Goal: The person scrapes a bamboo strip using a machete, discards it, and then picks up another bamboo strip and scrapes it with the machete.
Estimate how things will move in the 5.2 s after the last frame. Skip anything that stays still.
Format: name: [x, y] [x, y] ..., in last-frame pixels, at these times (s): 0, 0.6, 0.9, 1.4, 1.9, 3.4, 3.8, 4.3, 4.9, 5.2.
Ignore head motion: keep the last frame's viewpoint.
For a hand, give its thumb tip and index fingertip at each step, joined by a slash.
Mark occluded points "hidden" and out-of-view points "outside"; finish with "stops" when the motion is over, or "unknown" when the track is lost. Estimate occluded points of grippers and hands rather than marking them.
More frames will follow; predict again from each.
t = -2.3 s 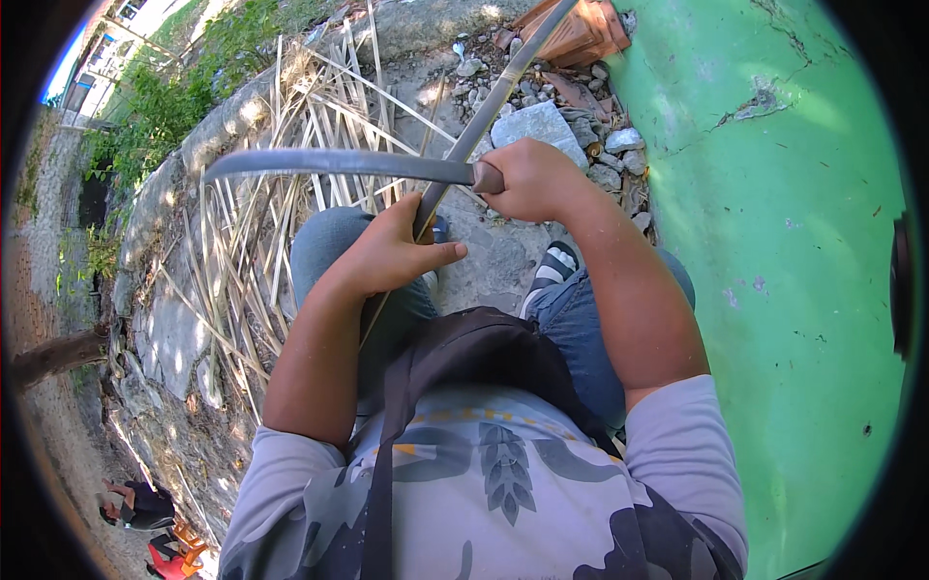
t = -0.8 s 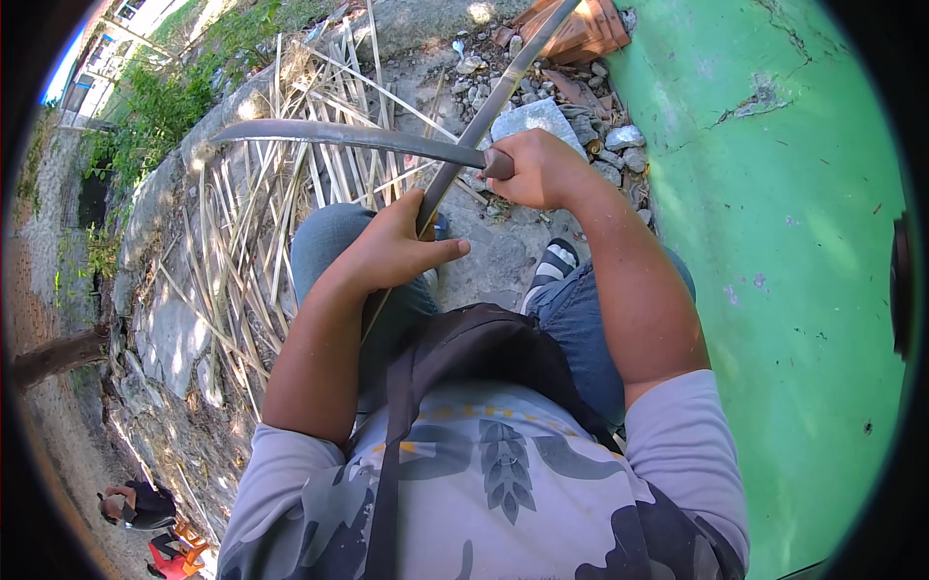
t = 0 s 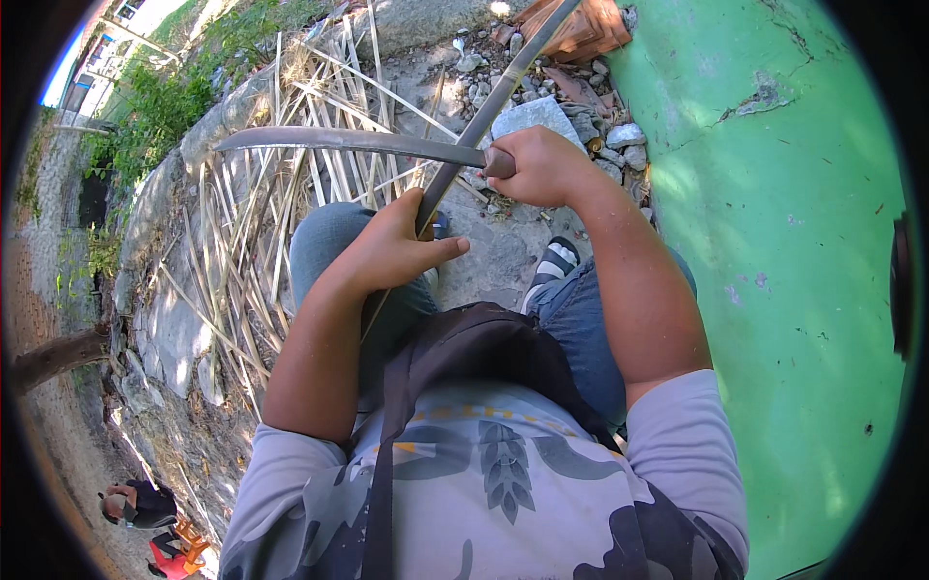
machete: [377, 142] [378, 144] [379, 145] [379, 145] [400, 129] [401, 95] [435, 66] [488, 41] [592, 26] [631, 20]
bamboo strip: [476, 128] [477, 130] [475, 129] [470, 131] [473, 132] [457, 129] [460, 134] [460, 133] [466, 144] [465, 145]
left hand: [466, 245]/[432, 221] [467, 245]/[432, 218] [466, 244]/[432, 216] [465, 251]/[428, 220] [466, 250]/[430, 219] [458, 242]/[426, 222] [464, 245]/[433, 218] [463, 245]/[433, 220] [465, 234]/[436, 220] [443, 223]/[435, 228]
right hand: [496, 183]/[502, 171] [496, 183]/[499, 170] [491, 188]/[498, 177] [501, 177]/[509, 167] [510, 178]/[518, 168] [505, 167]/[508, 161] [515, 153]/[524, 148] [529, 139]/[537, 135] [583, 107]/[590, 117] [604, 102]/[608, 113]

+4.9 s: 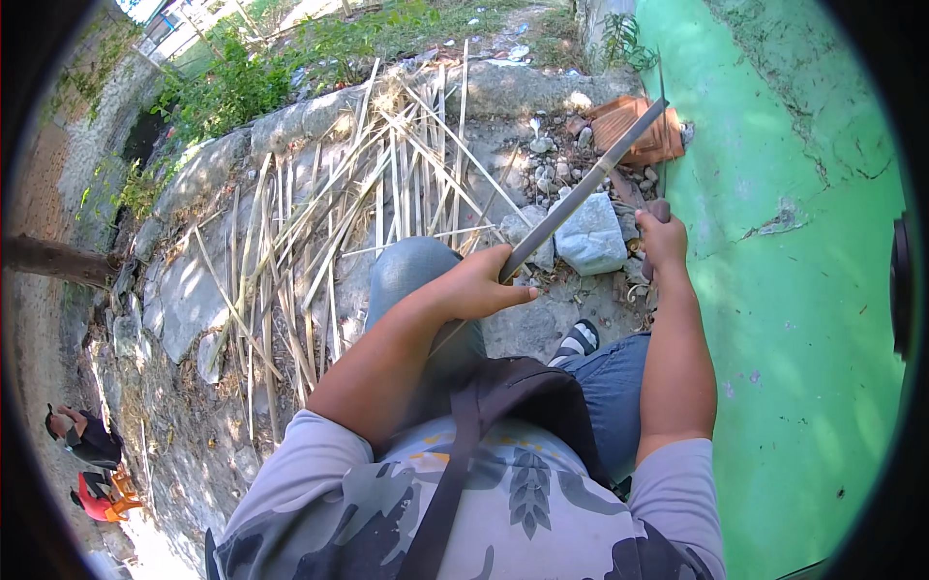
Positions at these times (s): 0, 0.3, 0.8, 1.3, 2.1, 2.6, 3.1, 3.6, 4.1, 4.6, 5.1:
machete: [662, 145] [693, 146] [687, 126] [674, 99] [631, 222] [608, 262] [611, 298] [615, 296] [613, 296] stops
bamboo strip: [552, 222] [557, 223] [274, 133] hidden hidden hidden hidden hidden hidden hidden hidden
left hand: [534, 294]/[509, 276] [524, 279]/[512, 283] [270, 199]/[255, 187] [372, 403]/[366, 403] [368, 382]/[368, 384] [362, 393]/[360, 394] [388, 377]/[380, 381] [405, 358]/[401, 356] [417, 316]/[404, 311] [435, 322]/[419, 315] [426, 309]/[424, 314]
right hand: [639, 212]/[642, 221] [656, 211]/[658, 221] [650, 192]/[656, 205] [655, 174]/[663, 188] [653, 274]/[663, 273] [633, 296]/[645, 297] [653, 331]/[656, 328] [655, 323]/[657, 320] [652, 317]/[659, 298] [649, 319]/[654, 305] [646, 316]/[649, 303]

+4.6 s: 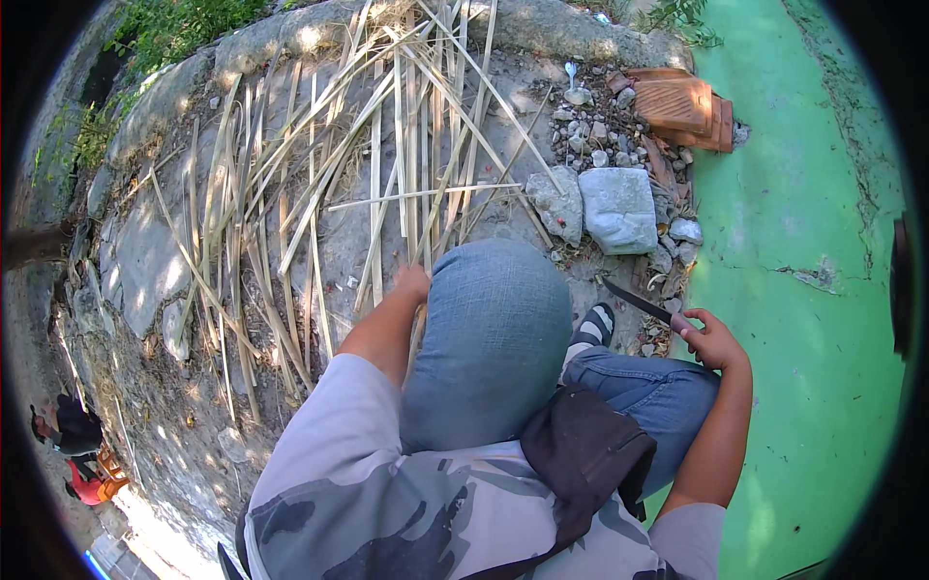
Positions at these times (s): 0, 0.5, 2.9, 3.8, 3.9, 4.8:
machete: [643, 304] [647, 300] [699, 274] [810, 187] [804, 177] [563, 230]
bamboo strip: hidden hidden outside [746, 158] [740, 158] [706, 203]
left hand: [442, 282]/[423, 271] [435, 270]/[430, 272] [195, 362]/[195, 376] [505, 325]/[470, 325] [505, 324]/[471, 326] [523, 326]/[473, 323]
right hand: [685, 337]/[688, 319] [684, 335]/[686, 318] [701, 319]/[717, 298] [742, 274]/[744, 272] [740, 269]/[742, 269] [638, 298]/[653, 279]

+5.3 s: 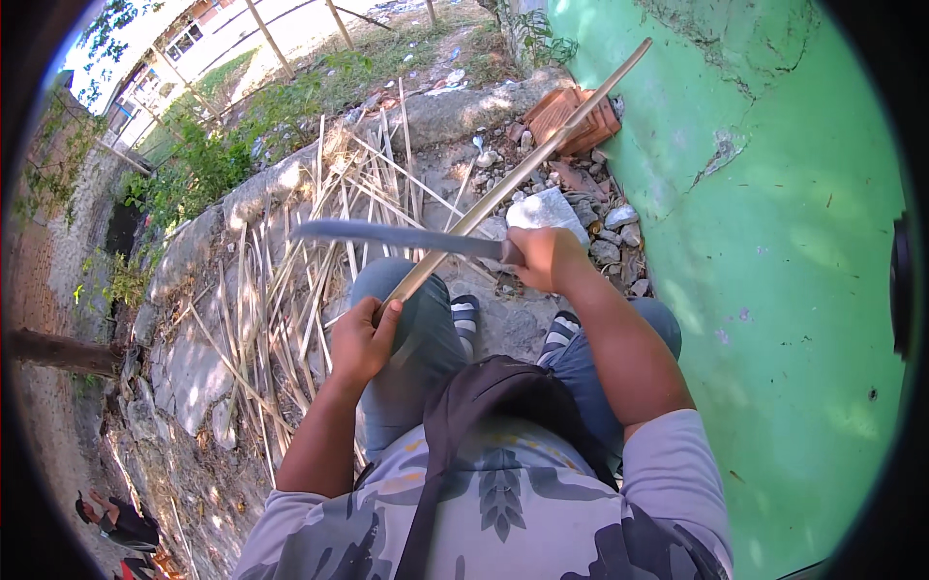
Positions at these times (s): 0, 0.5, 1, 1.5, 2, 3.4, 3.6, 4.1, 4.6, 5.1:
machete: [421, 239] [413, 271] [406, 283] [398, 285] [395, 281] [387, 298] [401, 268] [405, 256] [410, 244] [414, 238]
bamboo strip: [511, 183] [514, 188] [506, 183] [485, 171] [478, 164] [482, 178] [480, 176] [476, 175] [479, 175] [491, 172]
left hand: [398, 302]/[381, 322] [399, 305]/[383, 319] [400, 305]/[382, 317] [407, 309]/[383, 318] [409, 309]/[384, 314] [412, 318]/[388, 313] [414, 316]/[387, 319] [413, 315]/[387, 318] [408, 313]/[385, 316] [383, 299]/[383, 312]
right hand: [516, 265]/[519, 247] [513, 273]/[515, 262] [508, 281]/[506, 266] [498, 281]/[498, 268] [491, 276]/[497, 266] [489, 284]/[488, 273] [504, 270]/[503, 261] [503, 267]/[508, 256] [509, 257]/[514, 250] [510, 263]/[512, 251]

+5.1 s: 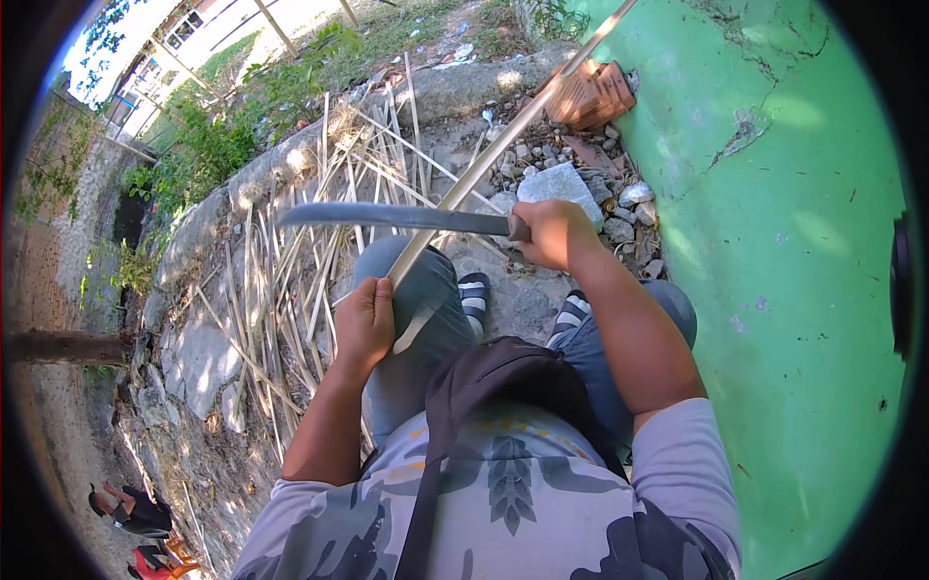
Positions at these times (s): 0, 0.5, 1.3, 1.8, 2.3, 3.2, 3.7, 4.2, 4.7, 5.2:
machete: [417, 217] [415, 240] [437, 185] [410, 257] [418, 225] [433, 199] [421, 229] [407, 258] [404, 245] [432, 193]
right hand: [518, 243]/[520, 230] [521, 244]/[522, 231] [538, 230]/[538, 218] [518, 258]/[513, 246] [524, 245]/[523, 232] [535, 237]/[529, 222] [525, 252]/[522, 238] [517, 253]/[519, 239] [512, 250]/[513, 240] [528, 241]/[526, 228]

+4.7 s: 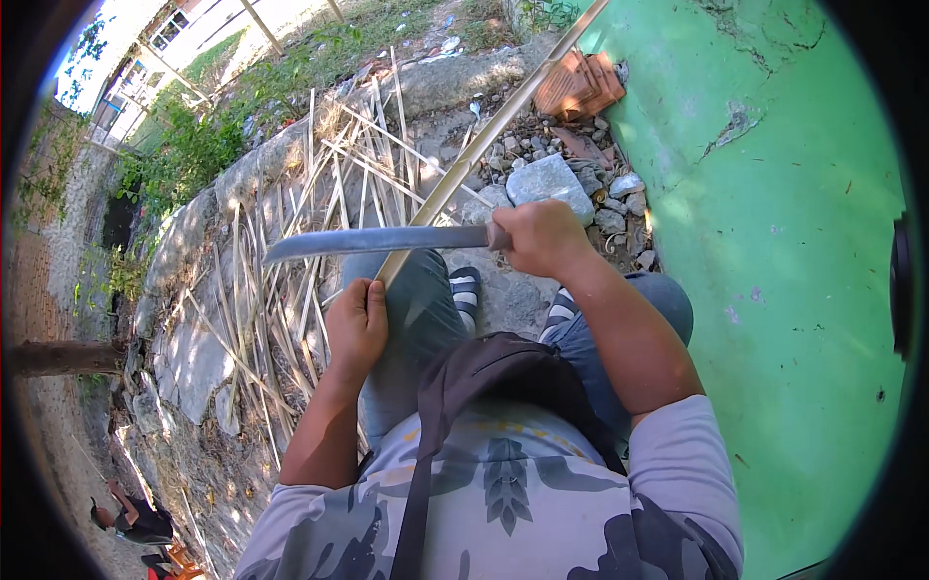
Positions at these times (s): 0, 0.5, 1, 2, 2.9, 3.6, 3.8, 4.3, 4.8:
machete: [395, 238] [424, 184] [441, 171] [432, 187] [423, 206] [411, 246] [433, 191] [435, 188] [533, 84]
bamboo strip: [482, 141] [494, 139] [501, 143] [501, 138] [506, 136] [505, 131] [503, 128] [497, 126] [510, 132]
right hand: [506, 241]/[507, 232] [522, 232]/[520, 219] [533, 224]/[534, 213] [532, 223]/[534, 213] [534, 225]/[536, 213] [522, 241]/[523, 228] [541, 214]/[543, 205] [537, 222]/[537, 210] [576, 183]/[576, 175]

